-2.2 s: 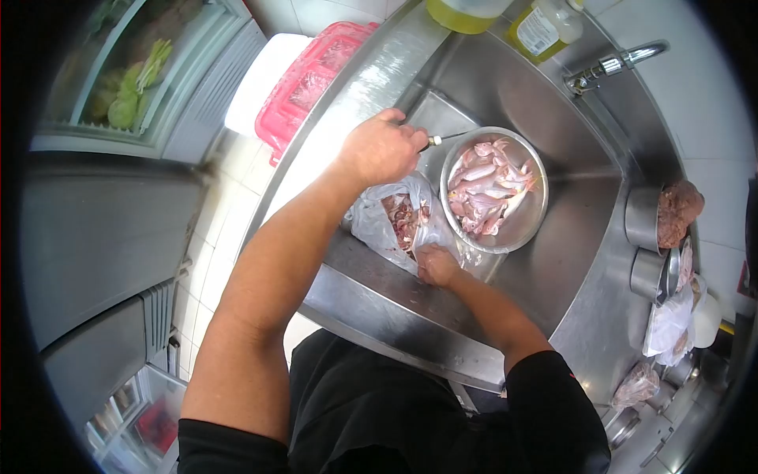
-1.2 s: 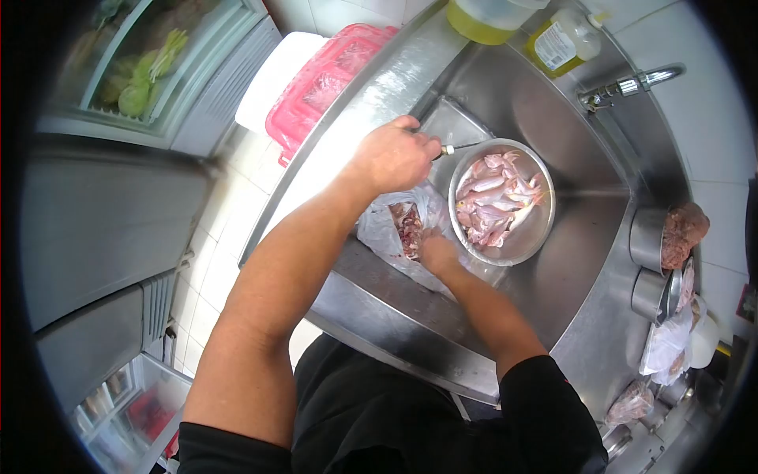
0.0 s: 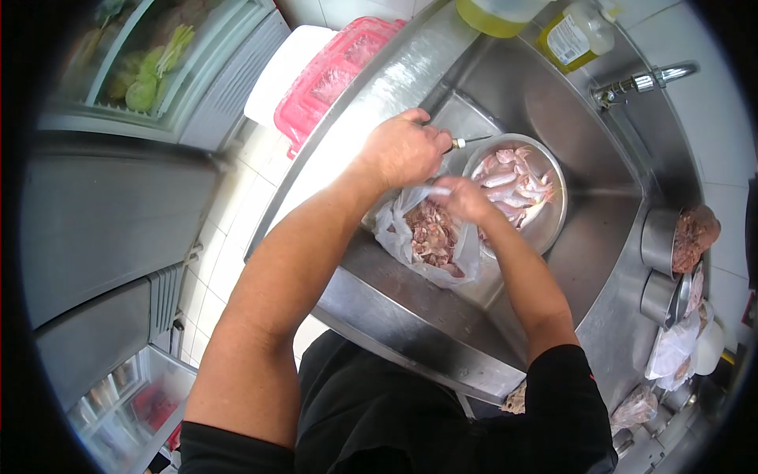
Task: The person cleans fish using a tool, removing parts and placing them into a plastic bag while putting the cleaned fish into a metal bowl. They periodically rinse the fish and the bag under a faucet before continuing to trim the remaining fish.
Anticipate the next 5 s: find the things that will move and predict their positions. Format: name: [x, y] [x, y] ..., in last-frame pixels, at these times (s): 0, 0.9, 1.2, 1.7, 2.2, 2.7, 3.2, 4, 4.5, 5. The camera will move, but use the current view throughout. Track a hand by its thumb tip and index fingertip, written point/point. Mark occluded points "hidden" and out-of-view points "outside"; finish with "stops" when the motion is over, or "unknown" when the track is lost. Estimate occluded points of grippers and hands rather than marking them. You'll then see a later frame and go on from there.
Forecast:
metal kitchen scissors: [458, 142] [459, 143] [460, 142] [460, 141] [461, 141] [461, 142] [461, 142] [455, 210] [458, 231] [457, 235]
small pink and silver fish: hidden hidden hidden hidden hidden [418, 219] [451, 197] [460, 248] [463, 257] [519, 329]
left hand: [431, 161]/[436, 144] [435, 157]/[439, 144] [435, 159]/[443, 139] [435, 158]/[438, 143] [437, 161]/[437, 146] [438, 159]/[443, 141] [439, 158]/[444, 140] [451, 220]/[435, 208] [448, 241]/[446, 224] [450, 243]/[458, 225]
right hand: [435, 200]/[434, 196] [367, 231]/[370, 218] [387, 222]/[383, 216] [386, 229]/[383, 219] [378, 235]/[385, 237] [416, 228]/[434, 216] [445, 209]/[458, 201] [463, 241]/[461, 225] [467, 245]/[462, 232] [532, 317]/[536, 299]

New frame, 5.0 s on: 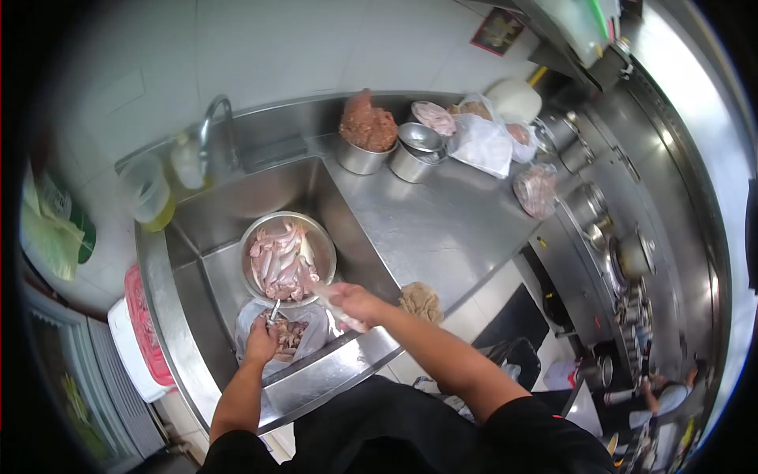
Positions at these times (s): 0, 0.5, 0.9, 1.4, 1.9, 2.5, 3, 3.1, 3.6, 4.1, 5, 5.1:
metal kitchen scissors: [271, 320] [265, 311] [244, 317] [255, 320] [251, 314] [259, 321] [260, 324] [260, 320] [257, 319] [268, 320] [254, 316] [268, 318]
small pink and silver fish: [340, 309] [308, 314] [283, 325] [293, 322] [292, 318] [289, 326] [289, 324] [291, 320] [288, 322] [290, 324] [289, 317] [289, 318]
left hand: [273, 327]/[266, 315] [267, 320]/[261, 313] [251, 324]/[247, 321] [259, 327]/[255, 323] [255, 323]/[248, 320] [269, 331]/[263, 325] [263, 330]/[255, 327] [263, 326]/[256, 325] [262, 328]/[257, 326] [268, 330]/[261, 326] stops
right hand: [330, 299]/[327, 288] [298, 303]/[292, 301] [270, 314]/[265, 312] [279, 311]/[274, 307] [280, 304]/[276, 304] [281, 323]/[275, 312] [284, 319]/[277, 314] [283, 316]/[278, 311] [284, 320]/[276, 309] [284, 320]/[281, 310] [284, 308]/[278, 315] [283, 307]/[279, 316]

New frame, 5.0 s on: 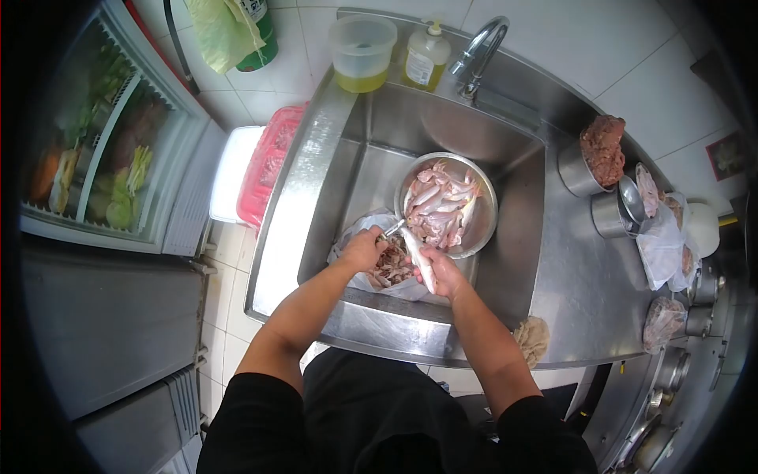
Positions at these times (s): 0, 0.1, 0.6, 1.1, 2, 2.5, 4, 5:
metal kitchen scissors: [387, 232] [399, 244] [399, 254] [399, 253] [402, 262] [401, 251] [392, 245] [393, 251]
left hand: [387, 249]/[385, 239] [389, 252]/[389, 240] [391, 263]/[396, 248] [393, 264]/[396, 251] [391, 270]/[399, 257] [393, 261]/[395, 249] [388, 248]/[383, 240] [392, 261]/[388, 253]
right hand: [422, 248]/[410, 249] [422, 247]/[411, 251] [424, 245]/[418, 247] [427, 242]/[418, 247] [429, 247]/[422, 250] [431, 242]/[420, 245] [415, 260]/[413, 241] [408, 265]/[418, 244]

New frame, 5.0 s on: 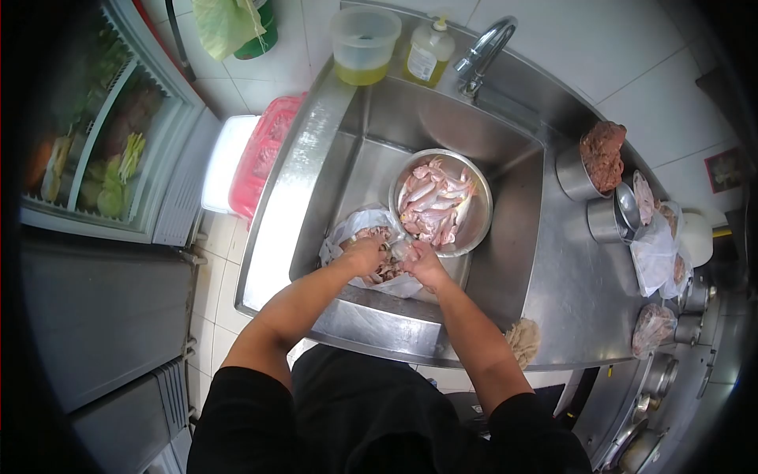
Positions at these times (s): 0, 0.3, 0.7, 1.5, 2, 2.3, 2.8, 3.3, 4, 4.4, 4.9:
metal kitchen scissors: [386, 248] [390, 250] [391, 250] [394, 252] [388, 247] [394, 251] [399, 253] [398, 257] [402, 236] [409, 243] [388, 226]
left hand: [385, 258]/[381, 249] [391, 263]/[387, 254] [388, 260]/[386, 250] [393, 259]/[388, 249] [390, 254]/[384, 254] [394, 262]/[389, 260] [391, 262]/[389, 253] [388, 266]/[389, 251] [397, 250]/[394, 237] [403, 255]/[403, 241] [387, 237]/[379, 232]
right hand: [401, 262]/[412, 241] [400, 264]/[410, 244] [404, 262]/[407, 246] [411, 247]/[405, 241] [420, 241]/[413, 238] [417, 244]/[412, 239] [407, 255]/[404, 243] [404, 261]/[402, 245] [426, 243]/[408, 242] [412, 251]/[404, 246] [412, 249]/[408, 247]

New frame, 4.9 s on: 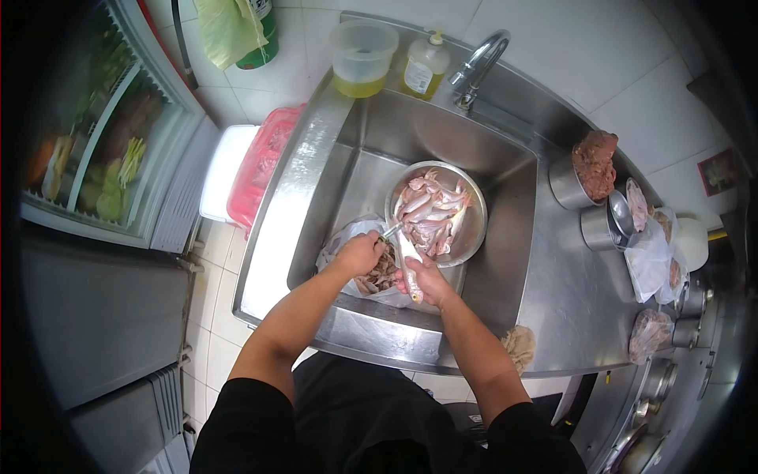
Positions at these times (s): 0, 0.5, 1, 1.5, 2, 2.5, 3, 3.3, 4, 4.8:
metal kitchen scissors: [384, 236] [387, 245] [393, 260] [390, 255] [393, 250] [395, 265] [395, 255] [387, 251] [396, 253] [398, 261]
small pink and silver fish: [409, 263] [405, 264] [407, 265] [417, 272] [418, 271] [418, 274] [418, 275] [418, 261] [412, 254] [415, 255]
left hand: [383, 247]/[375, 242] [384, 258]/[378, 252] [386, 264]/[381, 257] [385, 263]/[384, 256] [386, 258]/[384, 252] [387, 270]/[386, 263] [386, 264]/[387, 252] [383, 262]/[377, 253] [391, 265]/[386, 257] [390, 272]/[392, 259]
right hand: [407, 258]/[404, 256] [404, 259]/[403, 256] [403, 261]/[403, 257] [415, 257]/[406, 265] [419, 254]/[406, 264] [420, 255]/[408, 263] [421, 257]/[410, 263] stops

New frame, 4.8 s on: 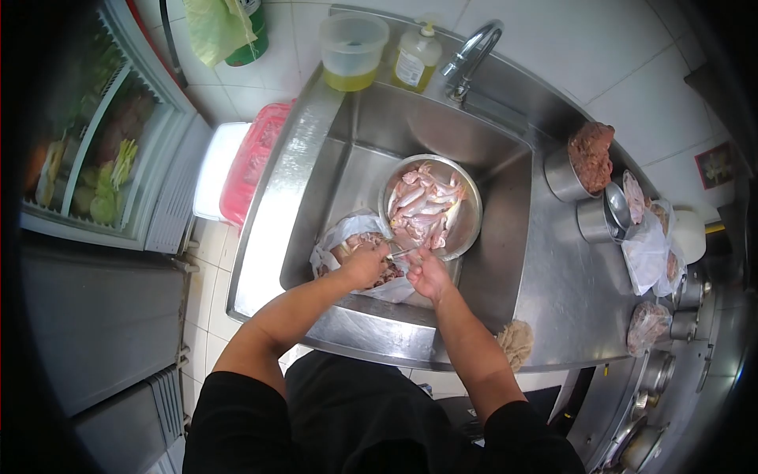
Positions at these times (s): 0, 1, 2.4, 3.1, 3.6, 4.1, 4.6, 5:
metal kitchen scissors: [392, 256] [377, 239] [385, 247] [383, 247] [387, 255] [390, 257] [396, 261] [388, 250]
left hand: [384, 268]/[386, 255] [375, 247]/[369, 242] [383, 256]/[379, 245] [377, 258]/[376, 246] [381, 266]/[382, 251] [387, 270]/[385, 255] [388, 265]/[386, 255] [385, 257]/[381, 252]
right hand: [420, 248]/[411, 246] [405, 254]/[403, 251] [404, 253]/[402, 246] [401, 259]/[399, 253] [401, 263]/[398, 251] [403, 255]/[399, 247] [409, 253]/[406, 245] [418, 253]/[407, 249]

